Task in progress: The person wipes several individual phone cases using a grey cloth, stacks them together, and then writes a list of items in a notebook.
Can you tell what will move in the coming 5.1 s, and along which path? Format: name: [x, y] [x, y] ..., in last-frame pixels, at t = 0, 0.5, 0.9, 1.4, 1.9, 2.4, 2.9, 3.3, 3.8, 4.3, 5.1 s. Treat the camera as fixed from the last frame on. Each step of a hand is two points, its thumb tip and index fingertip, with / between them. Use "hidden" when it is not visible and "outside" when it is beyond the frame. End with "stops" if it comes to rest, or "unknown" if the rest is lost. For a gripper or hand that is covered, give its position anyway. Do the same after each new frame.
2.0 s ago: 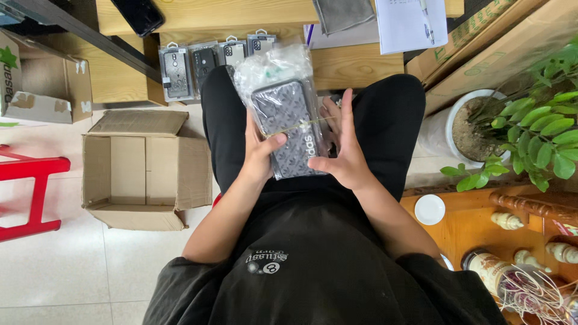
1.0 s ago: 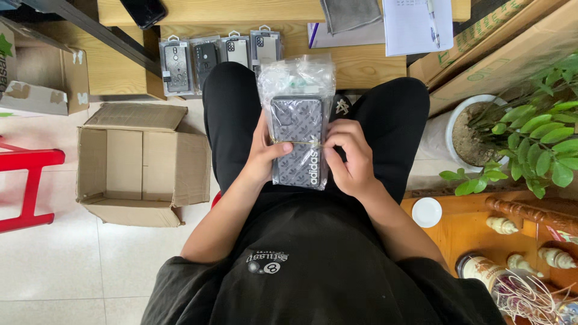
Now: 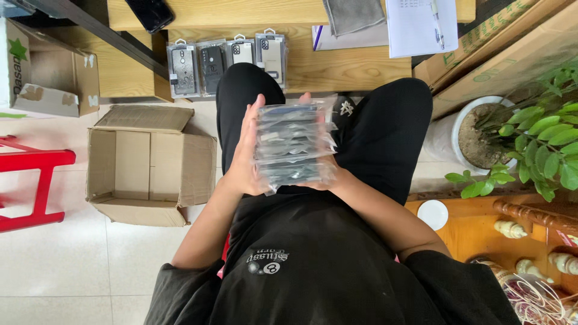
rubber-banded bundle of bagged phone cases: [294, 144] [280, 127] [300, 143] [305, 120] [287, 36] outside outside stops
white lined notebook: [422, 23] [422, 23] [422, 23] [422, 23] [422, 23] [422, 23] [419, 12] [429, 39] [324, 90] [323, 102] [330, 108]
clear ballpoint pen: [437, 26] [437, 26] [437, 26] [437, 26] [437, 26] outside [451, 44] [459, 95] [423, 160] [385, 175] [416, 192]
left hand: [292, 187]/[254, 121] [271, 174]/[254, 121] [274, 158]/[294, 141] [289, 120]/[297, 103] [279, 17]/[276, 20] outside outside [288, 84]/[295, 79] [313, 130]/[315, 97] [312, 148]/[316, 113] [311, 155]/[317, 117]
right hand: [304, 180]/[318, 136] [298, 178]/[318, 113] [322, 150]/[348, 108] [365, 100]/[374, 77] [421, 22]/outside [444, 17]/[445, 4] [449, 40]/[453, 39] [459, 87]/[469, 89] [440, 143]/[419, 158] [354, 157]/[360, 172] [380, 180]/[398, 135]

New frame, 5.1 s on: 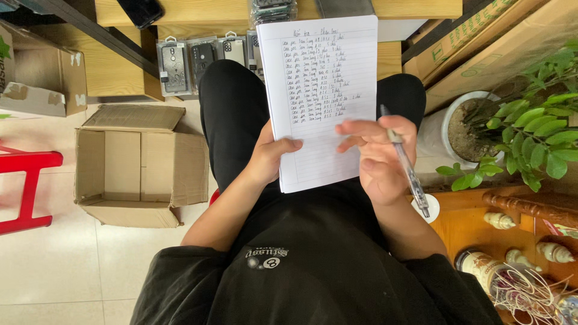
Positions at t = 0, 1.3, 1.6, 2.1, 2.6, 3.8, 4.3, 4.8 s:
white lined notebook: [320, 101] [346, 117] [346, 118] [344, 118] [344, 119] [357, 126] [353, 124] [348, 123]
clear ballpoint pen: [405, 162] [358, 181] [354, 180] [354, 179] [357, 181] [380, 178] [377, 177] [368, 179]
left hand: [301, 145]/[307, 106] [317, 167]/[328, 141] [317, 167]/[328, 143] [316, 166]/[327, 144] [317, 167]/[328, 145] [328, 171]/[340, 150] [325, 167]/[337, 143] [321, 168]/[332, 143]
right hand: [371, 166]/[386, 119] [326, 156]/[334, 169] [325, 155]/[331, 170] [326, 153]/[334, 171] [328, 153]/[337, 174] [348, 155]/[359, 175] [347, 153]/[358, 174] [339, 154]/[348, 174]

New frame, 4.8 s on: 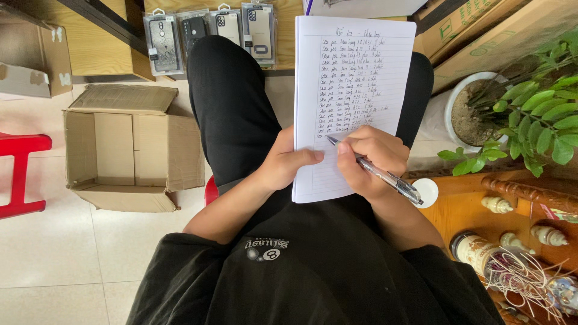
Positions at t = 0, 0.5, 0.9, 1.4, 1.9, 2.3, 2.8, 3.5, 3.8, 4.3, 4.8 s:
white lined notebook: [350, 107] [348, 107] [347, 107] [346, 108] [345, 107] [344, 108] [343, 108] [340, 106] stops
clear ballpoint pen: [375, 170] [375, 171] [375, 171] [381, 171] [378, 171] [379, 171] [381, 172] [385, 168] [385, 168] [388, 170] [392, 168]
right hand: [342, 141]/[350, 162] [342, 141]/[349, 163] [345, 139]/[353, 163] [349, 139]/[357, 163] [347, 140]/[354, 164] [348, 140]/[356, 164] [351, 136]/[360, 162] [355, 135]/[365, 162] [357, 136]/[366, 162] [357, 134]/[368, 161] [362, 136]/[368, 159]

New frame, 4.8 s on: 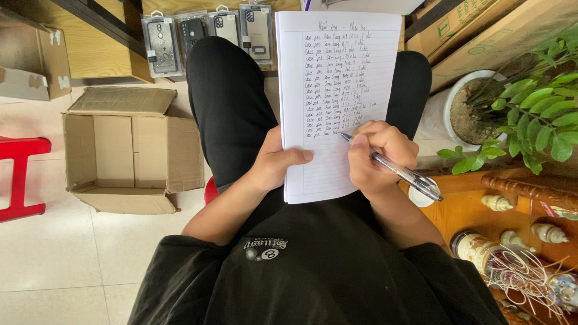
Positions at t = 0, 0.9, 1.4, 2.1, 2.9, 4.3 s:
white lined notebook: [335, 105] [329, 102] [328, 103] [327, 103] [326, 104] [322, 104]
left hand: [312, 156]/[325, 124] [297, 158]/[312, 117] [294, 160]/[314, 120] [296, 160]/[316, 120] [291, 160]/[315, 115] [285, 157]/[311, 115]

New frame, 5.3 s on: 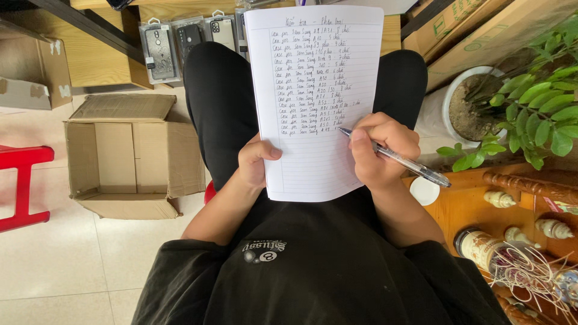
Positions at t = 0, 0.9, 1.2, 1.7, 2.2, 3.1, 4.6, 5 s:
white lined notebook: [314, 104] [312, 105] [311, 105] [311, 105] [311, 105] [312, 104] [359, 46] outside
clear ballpoint pen: [394, 157] [396, 156] [396, 157] [397, 158] [401, 156] [405, 156] [418, 92] [462, 7]
left hand: [280, 158]/[307, 120] [278, 158]/[305, 126] [278, 158]/[307, 124] [278, 158]/[306, 123] [278, 158]/[307, 123] [278, 156]/[307, 123] [322, 70]/[330, 45] [320, 104]/[327, 91]
right hand: [356, 129]/[367, 153] [362, 127]/[368, 152] [360, 128]/[369, 154] [363, 128]/[370, 153] [367, 126]/[370, 149] [369, 127]/[374, 151] [392, 74]/[404, 50] outside

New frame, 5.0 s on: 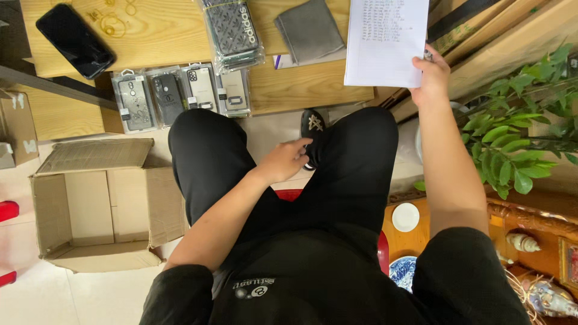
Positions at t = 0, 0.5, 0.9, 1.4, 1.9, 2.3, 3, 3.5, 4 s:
rubber-banded bundle of bagged phone cases: [232, 29] [232, 29] [232, 29] [232, 29] [240, 22] [278, 77] [336, 143] [257, 143] [140, 215]
clear ballpoint pen: [427, 56] [425, 26] [392, 27] [394, 38] stops
open empty cardboard box: [107, 206] [107, 206] [107, 206] [107, 206] [107, 206] [107, 206] [82, 226] [110, 216] [53, 255]
left hand: [305, 159]/[311, 144] [308, 168]/[311, 152] [307, 169]/[309, 152] [241, 92]/[236, 80] [248, 47]/[216, 40] [276, 120]/[251, 92] [147, 218]/[146, 220] [178, 208]/[169, 207] [98, 244]/[90, 234]
right hand: [412, 58]/[422, 39] [417, 27]/[415, 12] [396, 43]/[386, 30] [367, 68]/[372, 51] [280, 60]/[283, 52] [286, 88]/[281, 81] [297, 118]/[281, 114] [236, 161]/[219, 142] [134, 249]/[107, 203]

